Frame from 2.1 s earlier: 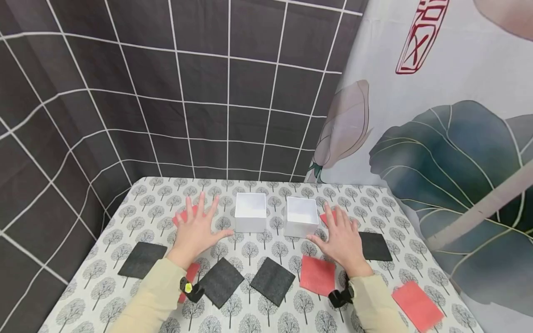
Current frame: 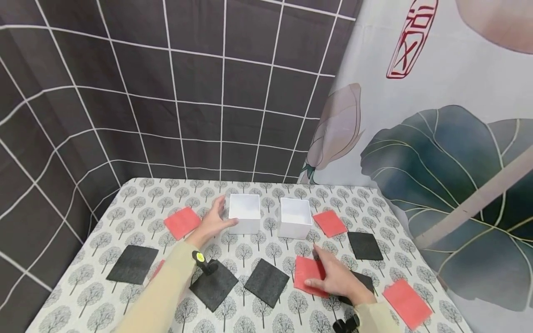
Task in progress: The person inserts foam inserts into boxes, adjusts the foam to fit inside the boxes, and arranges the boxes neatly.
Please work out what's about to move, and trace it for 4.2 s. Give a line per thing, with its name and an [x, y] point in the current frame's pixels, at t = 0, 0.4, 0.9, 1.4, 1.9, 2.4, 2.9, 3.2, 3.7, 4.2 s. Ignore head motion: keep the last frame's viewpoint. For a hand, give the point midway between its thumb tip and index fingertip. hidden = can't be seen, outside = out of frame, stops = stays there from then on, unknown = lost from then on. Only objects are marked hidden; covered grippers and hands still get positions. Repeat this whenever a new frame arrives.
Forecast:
red square foam insert: [309, 276] [309, 276] [308, 275] [308, 275] [309, 268] [308, 260] [301, 251] [297, 246] [290, 238] [281, 230]
right hand: [313, 265] [314, 275] [313, 277] [311, 279] [313, 272] [313, 263] [306, 252] [301, 248] [295, 240] [286, 232]

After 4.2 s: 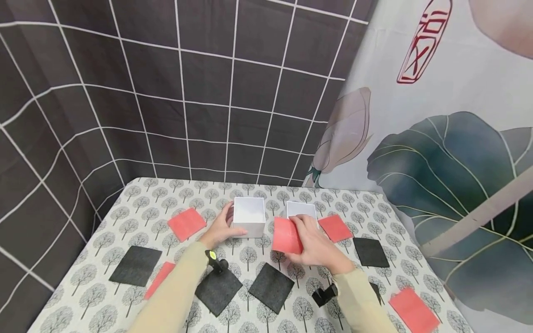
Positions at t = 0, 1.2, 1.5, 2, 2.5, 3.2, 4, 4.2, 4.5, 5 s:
red square foam insert: [287, 235] [267, 215] [261, 213] [257, 209] [253, 206] [249, 208] stops
right hand: [292, 237] [270, 216] [265, 213] [260, 209] [256, 206] [252, 209] stops

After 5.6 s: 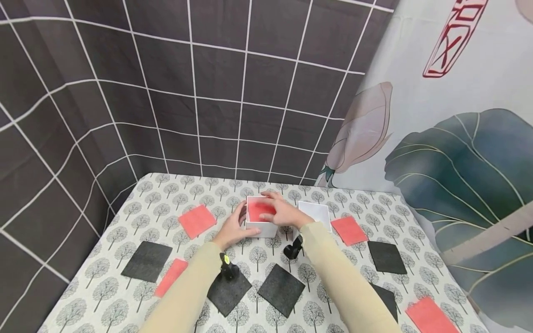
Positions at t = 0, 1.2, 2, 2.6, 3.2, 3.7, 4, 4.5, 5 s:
right hand: [261, 208] [271, 210] [272, 206] [279, 205] [279, 217] [284, 226] [295, 230] [318, 236] [342, 231]

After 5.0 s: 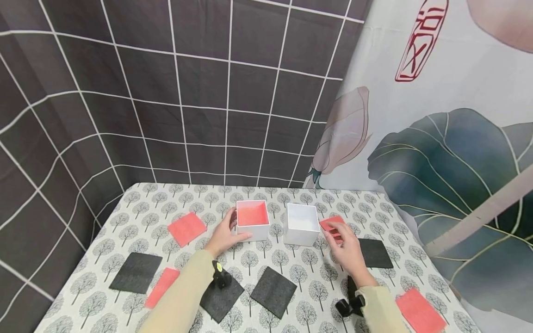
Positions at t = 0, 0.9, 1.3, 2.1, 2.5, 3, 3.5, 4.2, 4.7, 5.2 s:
right hand: [330, 230] [341, 226] [341, 228] [341, 231] [340, 235] [340, 234] [341, 231] [340, 236] [341, 236] [342, 241]

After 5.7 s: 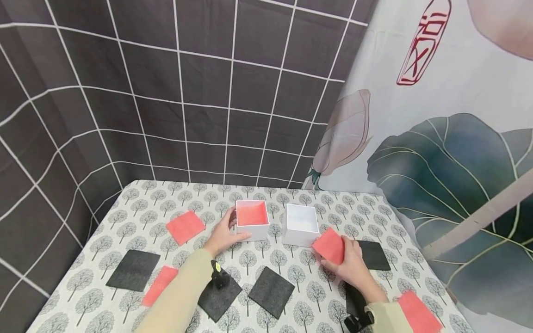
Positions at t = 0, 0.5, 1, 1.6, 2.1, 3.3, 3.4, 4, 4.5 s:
red square foam insert: [329, 246] [322, 251] [318, 257] [308, 259] [296, 258] [271, 240] [270, 239] [263, 228] [259, 222]
right hand: [337, 250] [329, 255] [325, 260] [315, 261] [302, 259] [276, 242] [275, 240] [269, 230] [265, 223]

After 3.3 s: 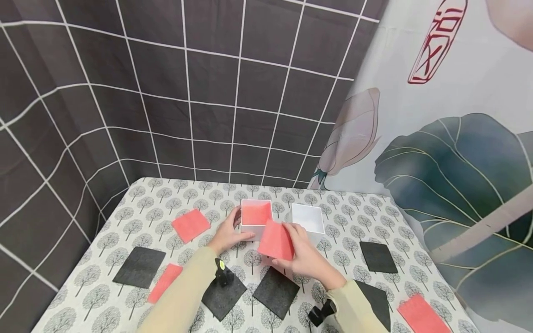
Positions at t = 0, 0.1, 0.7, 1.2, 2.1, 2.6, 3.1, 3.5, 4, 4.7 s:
red square foam insert: [277, 240] [275, 240] [268, 228] [265, 222] [259, 213] stops
right hand: [282, 242] [281, 240] [274, 230] [271, 223] [265, 212] [262, 210] [261, 212] stops

